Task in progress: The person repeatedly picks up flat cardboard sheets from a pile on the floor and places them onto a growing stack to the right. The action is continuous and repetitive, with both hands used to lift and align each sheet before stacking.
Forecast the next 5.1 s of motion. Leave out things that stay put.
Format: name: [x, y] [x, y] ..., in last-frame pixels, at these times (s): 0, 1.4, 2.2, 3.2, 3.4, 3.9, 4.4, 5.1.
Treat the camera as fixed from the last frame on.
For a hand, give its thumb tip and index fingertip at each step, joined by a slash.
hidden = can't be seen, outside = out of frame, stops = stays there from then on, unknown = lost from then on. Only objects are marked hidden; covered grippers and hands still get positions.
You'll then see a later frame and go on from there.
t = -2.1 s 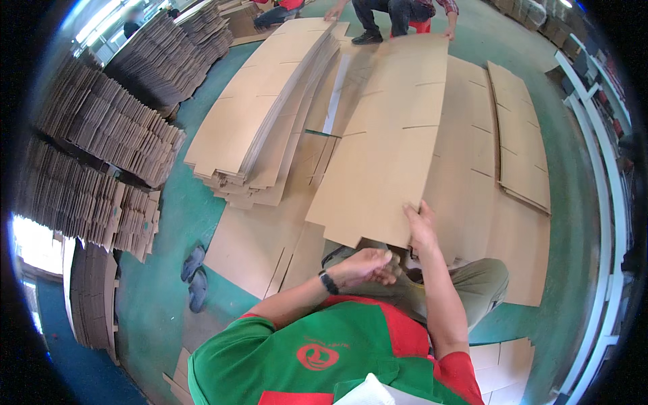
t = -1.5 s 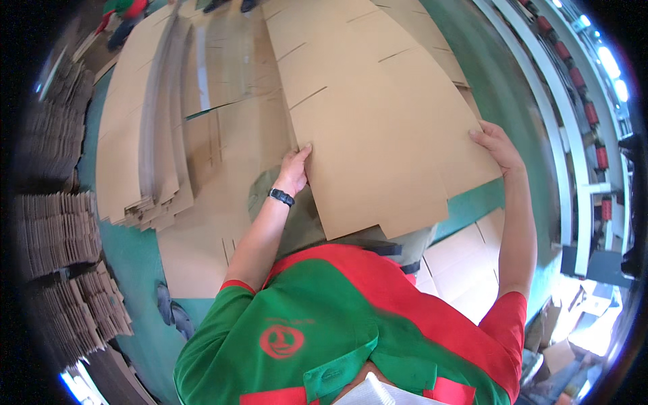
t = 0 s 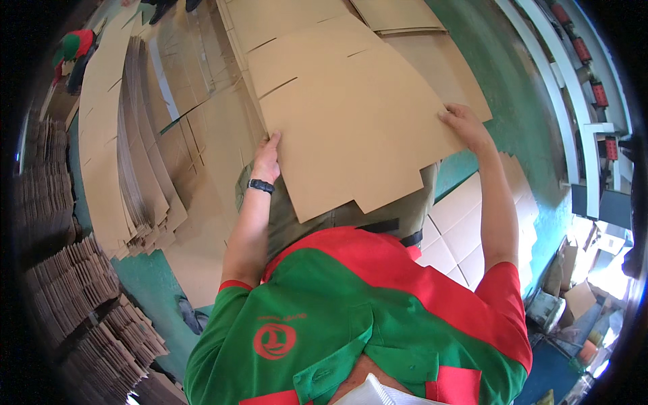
flat slotted cardboard sheet: [329, 81] [286, 40] [286, 40] hidden hidden hidden hidden hidden
flat slotted cardboard sheet: [101, 127] [101, 127] [131, 112] [283, 51] [288, 49] [298, 54] [299, 58] [298, 61]
left hand: [279, 132]/[284, 131] [140, 227]/[144, 226] [142, 205]/[145, 204] [255, 151]/[246, 155] [264, 148]/[256, 149] [279, 143]/[264, 142] [282, 148]/[265, 144] [287, 152]/[271, 148]
right hand: [441, 114]/[437, 112] [390, 79]/[394, 69] [378, 88]/[380, 76] [379, 86]/[377, 88] [385, 86]/[390, 86] [384, 103]/[390, 100] [381, 104]/[389, 91] [380, 105]/[386, 93]

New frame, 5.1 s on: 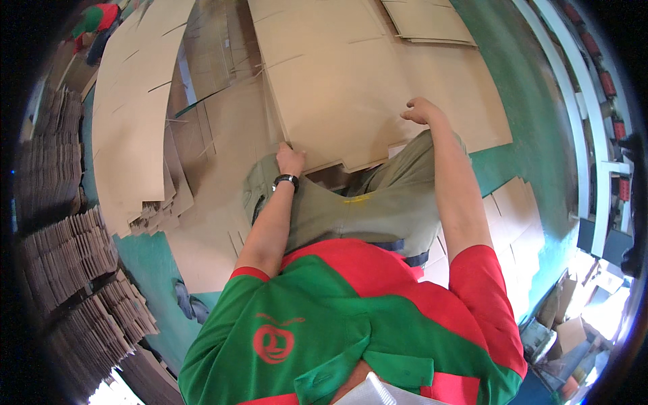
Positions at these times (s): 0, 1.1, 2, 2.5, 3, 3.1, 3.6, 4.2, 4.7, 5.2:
flat slotted cardboard sheet: [324, 61] [301, 60] hidden hidden hidden hidden hidden hidden hidden hidden
flat slotted cardboard sheet: [134, 91] [173, 124] [300, 64] [312, 56] [320, 41] [322, 42] [326, 40] [330, 40] [333, 46] [333, 46]
left hand: [303, 152]/[287, 146] [223, 174]/[223, 173] [275, 159]/[267, 159] [276, 137]/[265, 134] [282, 128]/[276, 125] [283, 127]/[277, 124] [292, 129]/[288, 128] [303, 131]/[301, 129] stops
right hand: [403, 116]/[410, 105] [312, 135]/[311, 127] [411, 96]/[405, 94] [405, 106]/[411, 109] [411, 96]/[422, 92] [412, 95]/[423, 91] [429, 86]/[433, 85] [439, 84]/[443, 84] stops

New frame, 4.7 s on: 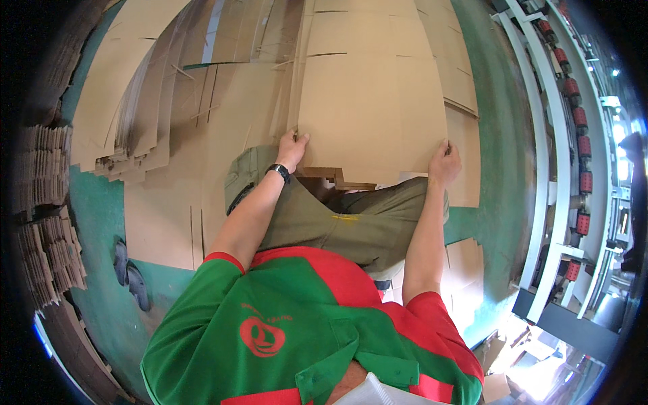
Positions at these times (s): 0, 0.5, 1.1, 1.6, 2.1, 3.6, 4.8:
flat slotted cardboard sheet: [370, 71] [370, 71] [474, 130] [490, 157] [485, 184] [474, 200] [493, 212]
left hand: [308, 134]/[305, 131] [306, 134]/[304, 129] [361, 165]/[363, 164] [333, 158]/[333, 157] [335, 162]/[333, 161] [403, 129]/[404, 127] [431, 67]/[437, 68]
right hand: [446, 141]/[448, 141] [448, 140]/[450, 142] [582, 196]/[582, 194] [596, 259]/[596, 254] [581, 310]/[581, 304] [535, 372]/[533, 369] [533, 381]/[534, 381]

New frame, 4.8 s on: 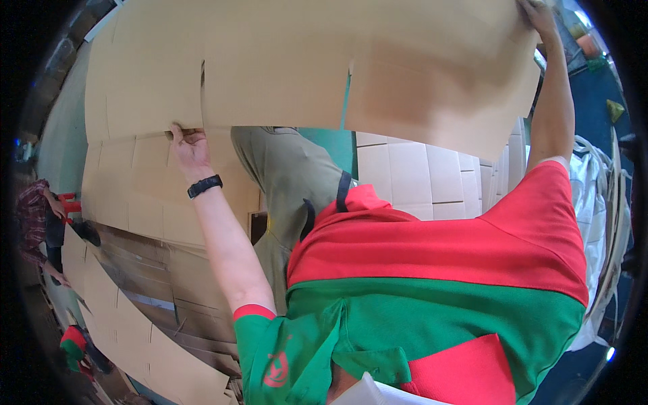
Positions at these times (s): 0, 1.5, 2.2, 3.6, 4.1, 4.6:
flat slotted cardboard sheet: [294, 61] [254, 88] [187, 158] [187, 184] hidden hidden
flat slotted cardboard sheet: [132, 334] [132, 334] [132, 334] [170, 280] [179, 190] [193, 180]
left hand: [170, 127]/[171, 121] [161, 149]/[163, 141] [210, 254]/[215, 243] [247, 252]/[250, 244] [236, 250]/[231, 262] [246, 240]/[245, 243]
right hand: [514, 4]/[515, 3] outside [250, 79]/[260, 79] [229, 226]/[227, 225] [235, 122]/[232, 125] [249, 118]/[251, 119]

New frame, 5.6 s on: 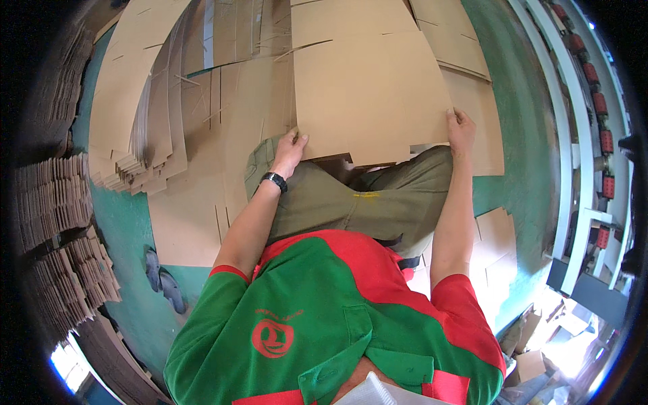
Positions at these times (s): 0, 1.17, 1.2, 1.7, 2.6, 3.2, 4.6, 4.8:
flat slotted cardboard sheet: [127, 66] [127, 66] [127, 66] [127, 66] [138, 70] [306, 70] [545, 199] [546, 257]
left hand: [305, 136]/[301, 132] [310, 137]/[306, 130] [311, 136]/[305, 129] [159, 131]/[165, 133] [149, 132]/[155, 130] [266, 159]/[264, 164] [473, 166]/[472, 161] [485, 208]/[483, 202]
right hand: [449, 111]/[448, 109] [454, 114]/[455, 111] [455, 114]/[458, 111] [456, 110]/[463, 105] [369, 116]/[370, 105] [376, 102]/[371, 99] [562, 332]/[565, 317] [548, 346]/[551, 338]

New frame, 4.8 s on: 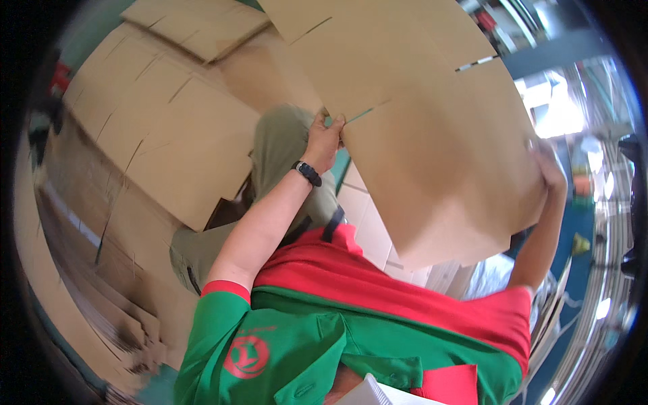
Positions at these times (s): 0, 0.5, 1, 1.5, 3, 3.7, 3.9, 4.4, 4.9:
flat slotted cardboard sheet: [415, 96] [413, 173] [401, 226] [389, 232] [389, 158] stops
flat slotted cardboard sheet: [46, 263] [46, 263] [46, 263] [46, 263] [46, 263] [70, 328] [53, 298] hidden [100, 215]
left hand: [342, 116]/[338, 112] [300, 120]/[300, 115] [162, 147]/[162, 143] [132, 238]/[129, 236] [123, 361]/[128, 362] [110, 345]/[110, 336] [106, 343]/[102, 333] [91, 349]/[91, 343] [174, 225]/[181, 206]
right hand: [527, 144]/[524, 133] [473, 219]/[471, 221] [443, 259]/[440, 262] [421, 279]/[423, 288] [382, 198]/[386, 195] [365, 166]/[365, 164] [366, 173]/[369, 171] [355, 124]/[357, 119] [120, 175]/[124, 173]

